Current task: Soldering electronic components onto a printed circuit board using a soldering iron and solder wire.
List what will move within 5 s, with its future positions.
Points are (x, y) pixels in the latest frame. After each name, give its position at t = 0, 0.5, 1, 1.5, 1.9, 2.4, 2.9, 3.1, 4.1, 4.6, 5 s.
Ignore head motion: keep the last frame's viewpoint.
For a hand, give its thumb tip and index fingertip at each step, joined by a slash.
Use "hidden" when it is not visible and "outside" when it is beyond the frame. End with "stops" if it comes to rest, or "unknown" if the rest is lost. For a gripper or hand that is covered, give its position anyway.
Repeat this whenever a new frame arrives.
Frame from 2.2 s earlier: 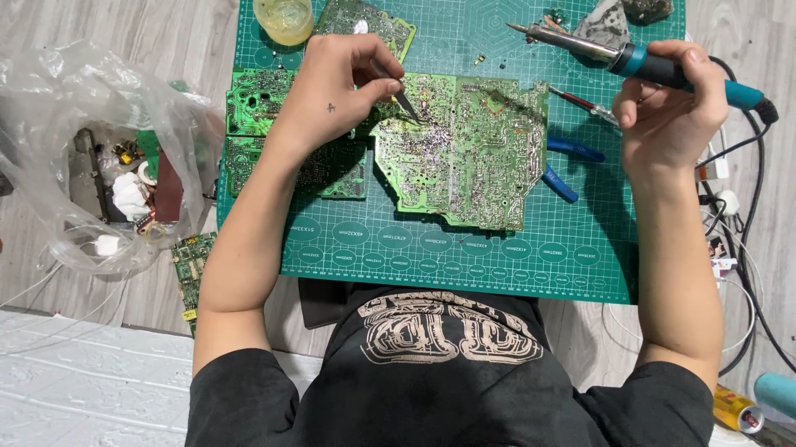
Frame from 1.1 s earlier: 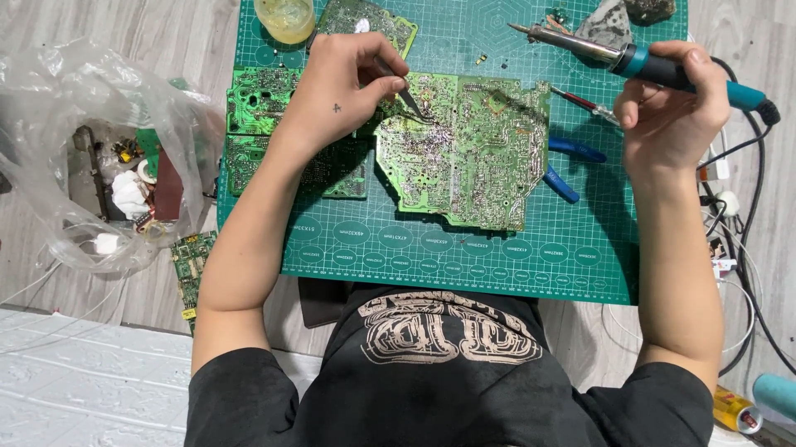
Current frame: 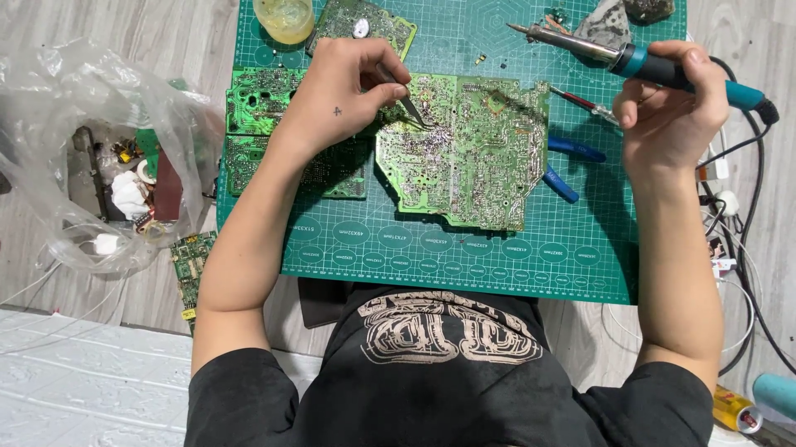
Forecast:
teal and black soldering iron: (634, 61) (635, 61) (634, 61) (631, 63) (631, 62) (631, 64) (630, 64) (629, 65) (571, 119) (549, 132) (545, 134)
curved metal tweezers: (402, 96) (404, 94) (403, 95) (393, 84) (403, 89) (390, 91) (381, 97) (378, 95) (397, 104) stops
left hand: (407, 88)/(405, 85) (408, 84)/(408, 82) (407, 88)/(407, 85) (399, 76)/(396, 69) (406, 81)/(409, 80) (393, 82)/(397, 71) (381, 87)/(386, 76) (373, 86)/(381, 77) (398, 99)/(393, 90) stops
right hand: (691, 59)/(652, 59) (691, 59)/(654, 58) (692, 60)/(653, 58) (687, 60)/(651, 60) (685, 60)/(649, 59) (687, 59)/(650, 60) (685, 60)/(647, 58) (685, 60)/(647, 61) (605, 92)/(574, 109) (578, 109)/(552, 121) (573, 113)/(547, 122)

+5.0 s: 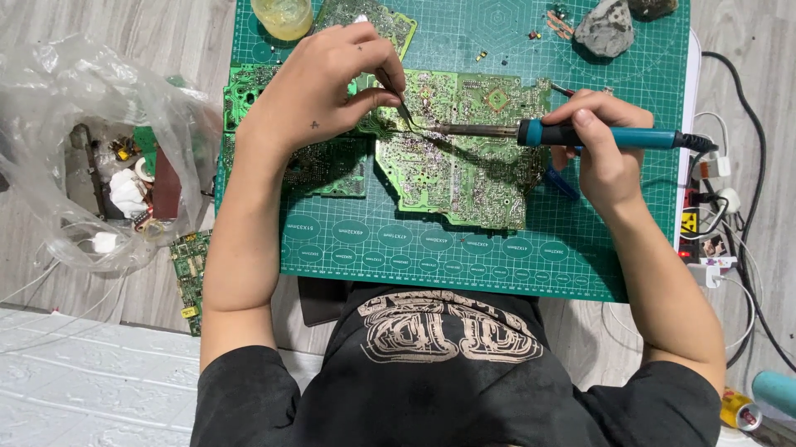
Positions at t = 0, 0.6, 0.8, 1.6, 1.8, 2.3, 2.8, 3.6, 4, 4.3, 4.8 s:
teal and black soldering iron: (547, 133) (593, 108) (601, 104) (601, 106) (600, 106) (600, 106) (601, 107) (537, 133) (536, 135) stops
curved metal tweezers: (398, 101) (406, 84) (410, 86) (402, 88) (407, 86) (403, 81) (398, 79) (403, 95) stops
left hand: (397, 94)/(393, 86) (406, 73)/(409, 67) (406, 75)/(414, 72) (401, 76)/(405, 72) (405, 74)/(410, 70) (402, 68)/(408, 67) (398, 64)/(403, 65) (395, 81)/(420, 66) stops
right hand: (576, 111)/(549, 120) (638, 85)/(600, 99) (650, 82)/(608, 94) (648, 83)/(607, 95) (649, 83)/(609, 96) (650, 84)/(607, 97) (650, 84)/(609, 96) (562, 112)/(538, 121) (558, 115)/(535, 126) stops

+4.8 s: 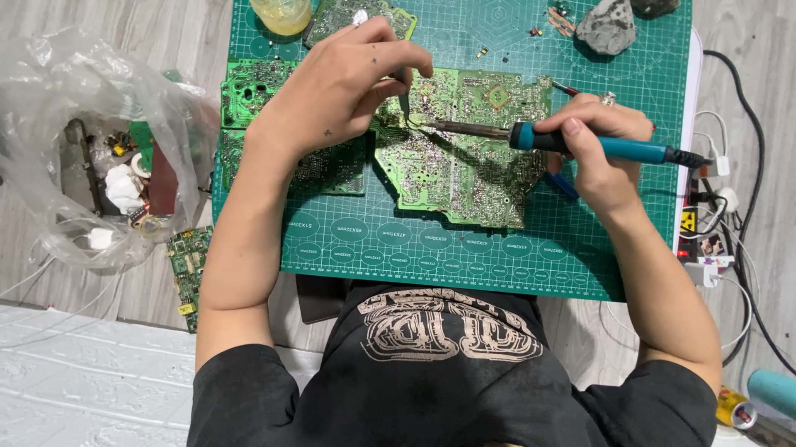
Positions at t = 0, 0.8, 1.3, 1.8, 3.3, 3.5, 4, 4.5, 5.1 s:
teal and black soldering iron: (541, 138) (535, 143) (534, 143) (543, 140) (598, 108) stops
left hand: (396, 79)/(421, 67) (399, 83)/(424, 68) (401, 84)/(423, 71) (398, 80)/(422, 63) (408, 74)/(414, 74) (408, 75)/(416, 77) (410, 79)/(416, 77) (409, 77)/(418, 74) (414, 84)/(420, 81)
right hand: (559, 117)/(540, 128) (554, 123)/(533, 132) (551, 125)/(533, 132) (563, 121)/(543, 127) (648, 83)/(606, 100) stops

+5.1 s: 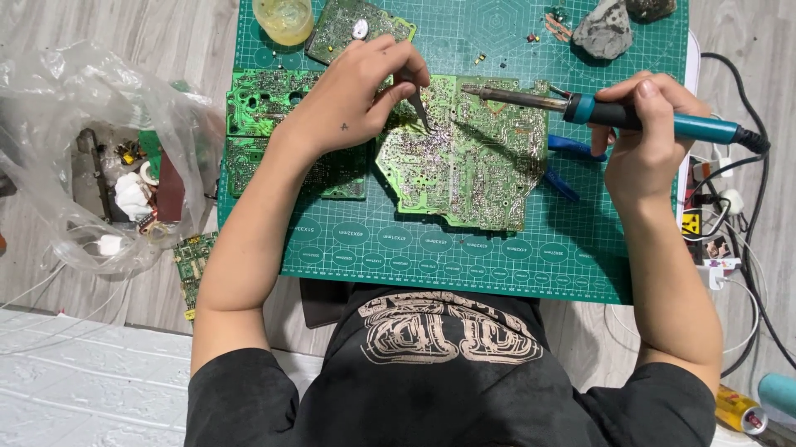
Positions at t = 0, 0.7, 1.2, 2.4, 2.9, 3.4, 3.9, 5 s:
left hand: (413, 89)/(419, 87) (407, 87)/(413, 88) (406, 85)/(412, 86) (397, 94)/(403, 99) (397, 87)/(402, 92) (397, 97)/(403, 99) stops

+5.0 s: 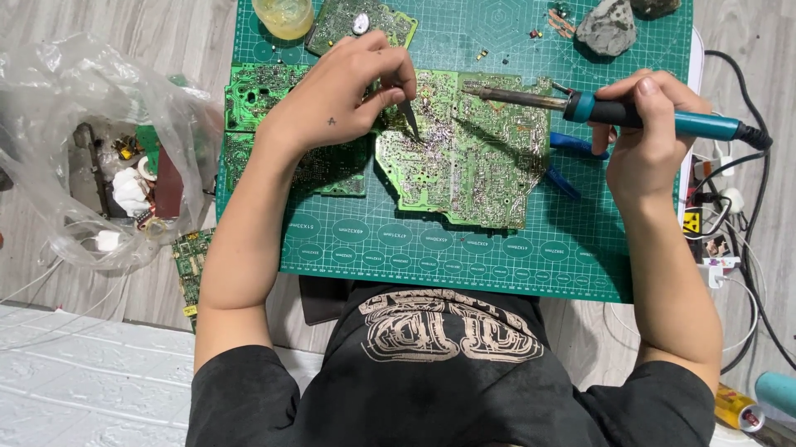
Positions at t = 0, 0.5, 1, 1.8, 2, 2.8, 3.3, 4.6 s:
curved metal tweezers: (404, 103) (403, 100) (406, 97) (406, 101) (405, 98) (399, 97) (400, 98) (386, 100)
left hand: (401, 96)/(406, 99) (403, 95)/(406, 97) (405, 92)/(410, 91) (405, 93)/(409, 98) (404, 93)/(407, 94) (398, 92)/(401, 93) (397, 92)/(400, 95) (383, 91)/(386, 97)

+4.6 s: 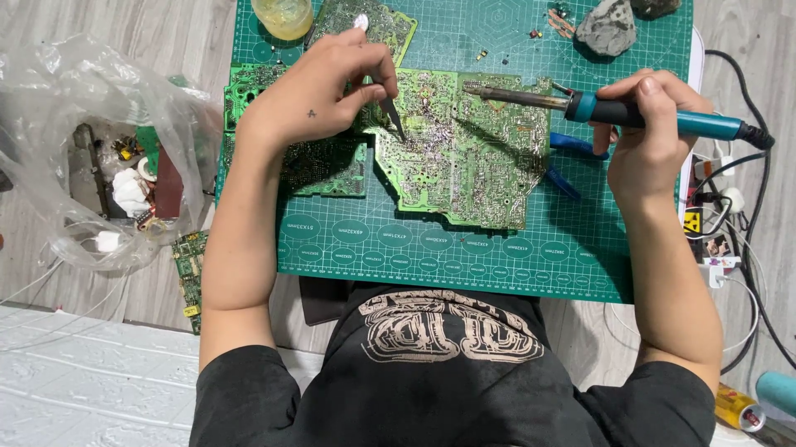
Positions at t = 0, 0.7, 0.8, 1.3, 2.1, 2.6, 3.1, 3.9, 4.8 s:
left hand: (383, 92)/(386, 98) (378, 89)/(383, 94) (380, 91)/(383, 96) (369, 76)/(379, 81) (388, 95)/(390, 92) (377, 104)/(385, 111) (382, 96)/(389, 102) (381, 105)/(384, 113) (384, 103)/(384, 109)

